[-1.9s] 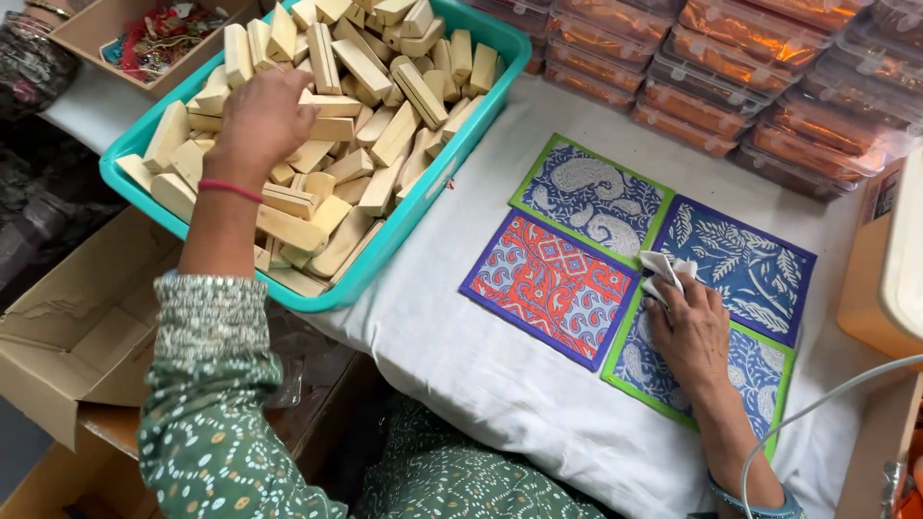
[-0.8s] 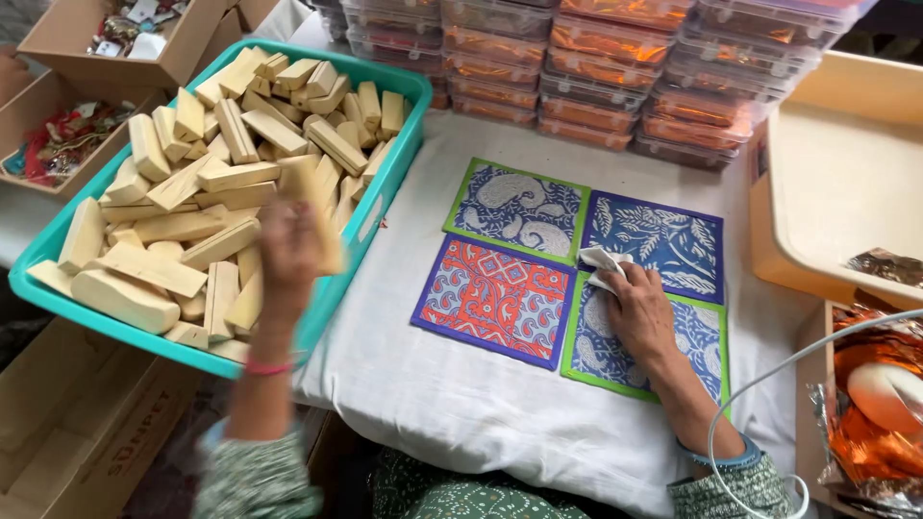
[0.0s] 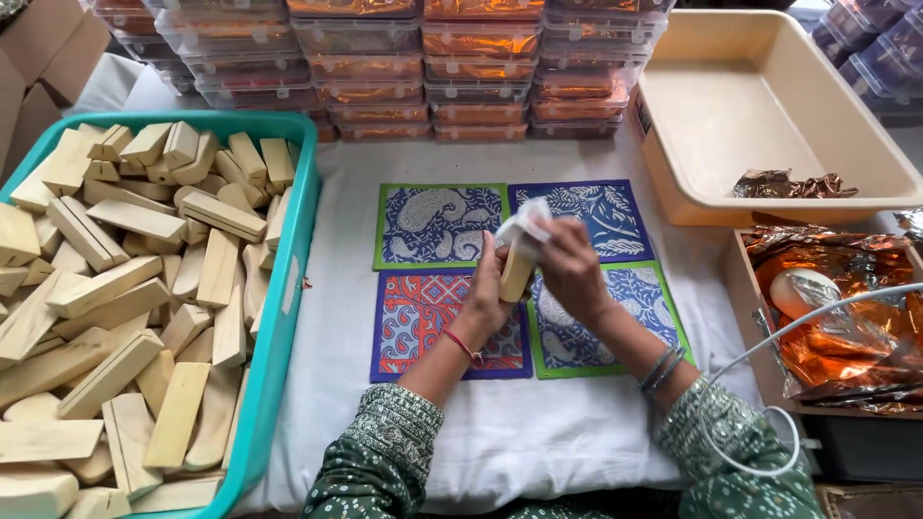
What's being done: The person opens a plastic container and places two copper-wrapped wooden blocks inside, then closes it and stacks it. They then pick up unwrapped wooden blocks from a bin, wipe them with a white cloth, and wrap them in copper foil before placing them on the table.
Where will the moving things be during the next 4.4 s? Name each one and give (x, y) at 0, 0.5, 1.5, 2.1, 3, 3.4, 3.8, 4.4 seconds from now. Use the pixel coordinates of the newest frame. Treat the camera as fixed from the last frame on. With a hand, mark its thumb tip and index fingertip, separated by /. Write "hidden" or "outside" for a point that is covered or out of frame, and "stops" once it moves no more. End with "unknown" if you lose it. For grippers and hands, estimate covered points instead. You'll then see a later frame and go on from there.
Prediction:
white wiping cloth: (525, 223) (519, 230) (514, 249) (542, 250) (561, 246) (526, 233) (570, 211) (528, 241)
smooth curved wooden block: (518, 268) (515, 272) (483, 235) (531, 273) (551, 267) (547, 225) (552, 255) (515, 224)
left hand: (481, 233)/(528, 245) (494, 236)/(528, 236) (479, 224)/(486, 218) (524, 247)/(544, 255) (546, 258)/(558, 268) (515, 238)/(538, 250) (531, 245)/(552, 250) (503, 238)/(514, 237)
right hand: (535, 261)/(526, 244) (526, 262)/(513, 242) (513, 272)/(505, 245) (545, 236)/(549, 228) (565, 222)/(571, 241) (531, 251)/(523, 230) (577, 214)/(568, 210) (518, 259)/(533, 215)

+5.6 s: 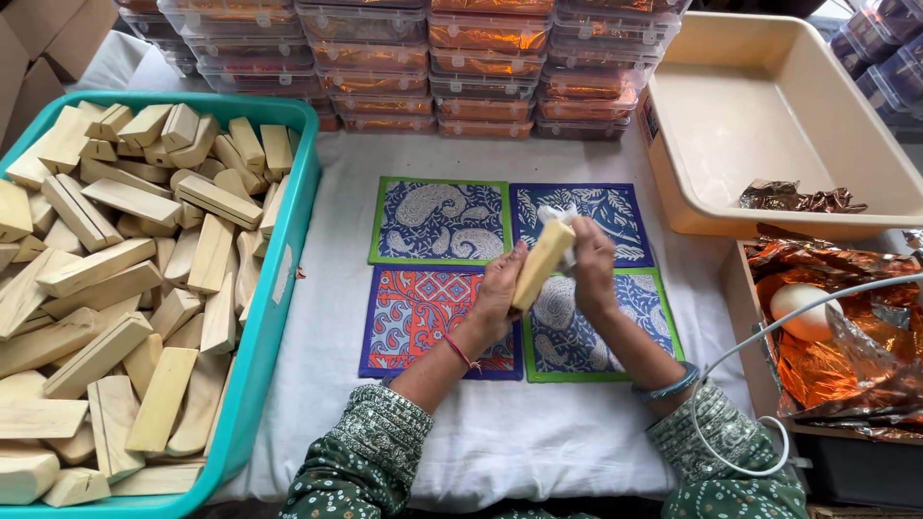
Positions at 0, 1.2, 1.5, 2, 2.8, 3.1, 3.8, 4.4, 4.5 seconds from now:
white wiping cloth: (560, 225) (498, 263) (534, 241) (549, 224) (525, 265) (548, 256) (539, 240) (562, 217) (539, 232)
smooth curved wooden block: (541, 265) (492, 231) (501, 253) (531, 287) (504, 235) (502, 229) (519, 280) (529, 268) (511, 285)
left hand: (522, 247)/(541, 266) (446, 218)/(502, 214) (487, 234)/(513, 236) (509, 244)/(544, 275) (503, 227)/(509, 226) (490, 223)/(502, 220) (525, 249)/(545, 246) (508, 234)/(540, 264) (503, 230)/(541, 248)
right hand: (576, 223)/(556, 232) (494, 309)/(485, 291) (519, 283)/(514, 271) (550, 243)/(543, 233) (501, 284)/(518, 240) (525, 268)/(541, 257) (532, 262)/(535, 227) (558, 233)/(558, 216) (525, 260)/(530, 218)

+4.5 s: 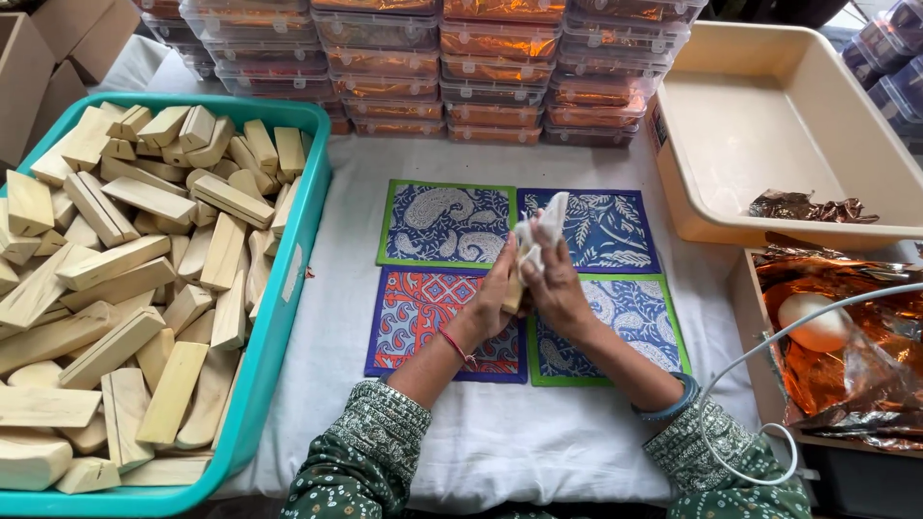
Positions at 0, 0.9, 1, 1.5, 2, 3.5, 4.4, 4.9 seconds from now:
white wiping cloth: (542, 234) (581, 220) (558, 234) (517, 255) (548, 246) (560, 222) (560, 232) (491, 278)
smooth curved wooden block: (515, 285) (532, 262) (522, 256) (526, 238) (523, 262) (540, 270) (513, 248) (507, 241)
left hand: (507, 231)/(544, 249) (535, 253)/(548, 260) (517, 239)/(538, 241) (495, 233)/(529, 237) (502, 235)/(533, 258) (535, 253)/(545, 272) (486, 227)/(518, 224) (466, 221)/(515, 219)
right hand: (528, 261)/(534, 220) (581, 221)/(569, 223) (552, 242)/(552, 225) (519, 283)/(518, 260) (541, 249)/(538, 222) (549, 242)/(555, 232) (549, 248)/(553, 220) (503, 299)/(495, 281)

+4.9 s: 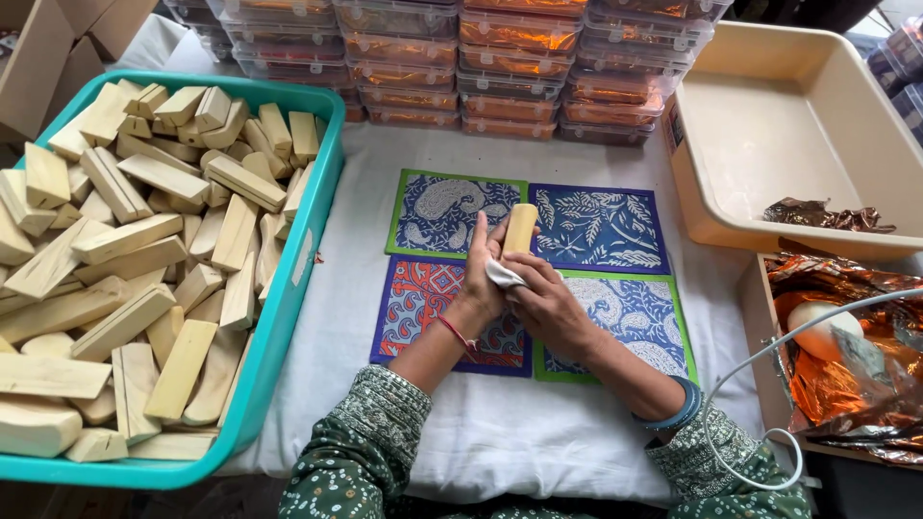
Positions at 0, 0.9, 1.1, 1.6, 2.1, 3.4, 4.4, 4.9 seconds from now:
white wiping cloth: (502, 274) (543, 247) (541, 254) (547, 252) (599, 231) (577, 223) (573, 265) (567, 269)
smooth curved wooden block: (518, 238) (392, 257) (397, 264) stops
grooved yellowish wooden block: (180, 371) (180, 371) (171, 356) (145, 318) (527, 247) (554, 263) (560, 265) (538, 249)
left hand: (478, 215)/(528, 215) (389, 285)/(375, 240) (217, 322)/(186, 327) (164, 336)/(116, 299) (487, 215)/(527, 242) (538, 231)/(566, 259) (553, 246)/(572, 266) (539, 232)/(542, 228)
right hand: (513, 295)/(505, 277) (523, 278)/(537, 235) (517, 287)/(534, 241) (547, 271)/(542, 244) (616, 225)/(599, 214) (585, 240)/(579, 215) (579, 243)/(572, 221) (551, 263)/(560, 260)

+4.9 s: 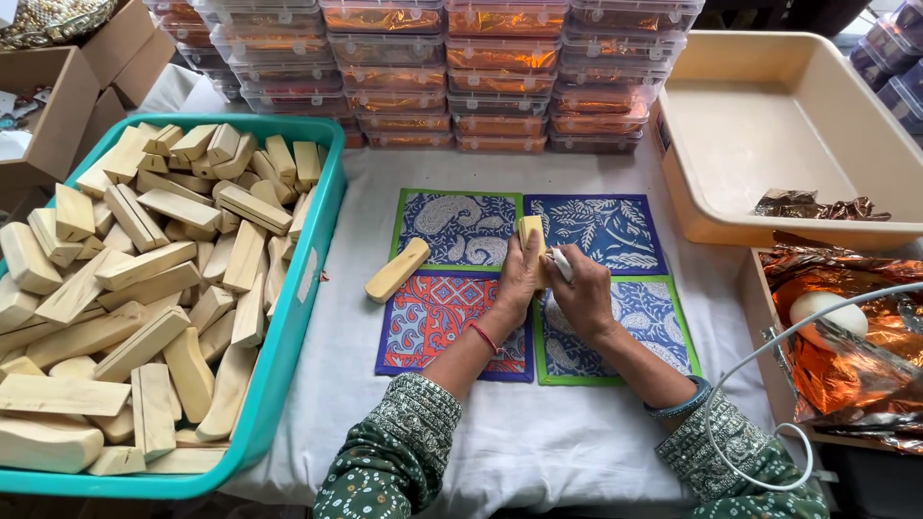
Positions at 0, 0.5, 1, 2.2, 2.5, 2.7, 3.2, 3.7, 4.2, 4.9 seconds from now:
white wiping cloth: (560, 264) (523, 255) (558, 251) (560, 266) (512, 305) (540, 272) (559, 256) (512, 277) (562, 264) (561, 269)
grooved yellowish wooden block: (532, 248) (528, 253) (546, 290) (508, 263) (496, 254) (502, 258) (536, 290) (504, 243) (527, 280) (516, 236)
left hand: (531, 232)/(536, 229) (513, 246)/(535, 242) (561, 268)/(567, 262) (500, 238)/(521, 236) (473, 227)/(496, 222) (470, 225)/(502, 207) (545, 249)/(555, 241) (478, 220)/(518, 207) (558, 254)/(544, 270) (484, 222)/(489, 224)
right hand: (543, 259)/(553, 256) (535, 283)/(523, 246) (554, 250)/(555, 244) (558, 265)/(556, 273) (520, 322)/(495, 288) (538, 284)/(531, 260) (556, 246)/(545, 238) (526, 290)/(502, 258) (560, 245)/(552, 246) (554, 254)/(551, 239)

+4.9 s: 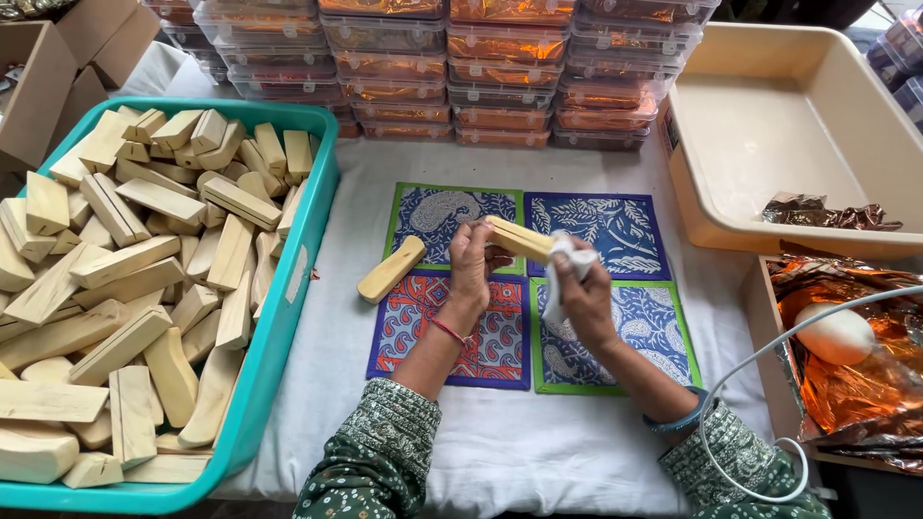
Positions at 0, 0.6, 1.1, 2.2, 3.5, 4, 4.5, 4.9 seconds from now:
white wiping cloth: (565, 274) (572, 266) (583, 234) (548, 253) (539, 275) (543, 257) (552, 260) hidden
grooved yellowish wooden block: (521, 239) (562, 233) (550, 250) (539, 283) (512, 220) (432, 266) (403, 282) (403, 282)
left hand: (486, 223)/(491, 224) (555, 269)/(551, 250) (556, 262)/(554, 237) (533, 249)/(552, 261) (522, 230)/(506, 201) (435, 272)/(422, 260) (478, 279)/(477, 259) (547, 311)/(546, 285)
right hand: (559, 258)/(555, 242) (561, 258)/(564, 240) (585, 238)/(584, 214) (557, 258)/(544, 232) (522, 280)/(535, 271) (531, 268)/(539, 249) (541, 266)/(550, 242) (652, 306)/(692, 281)

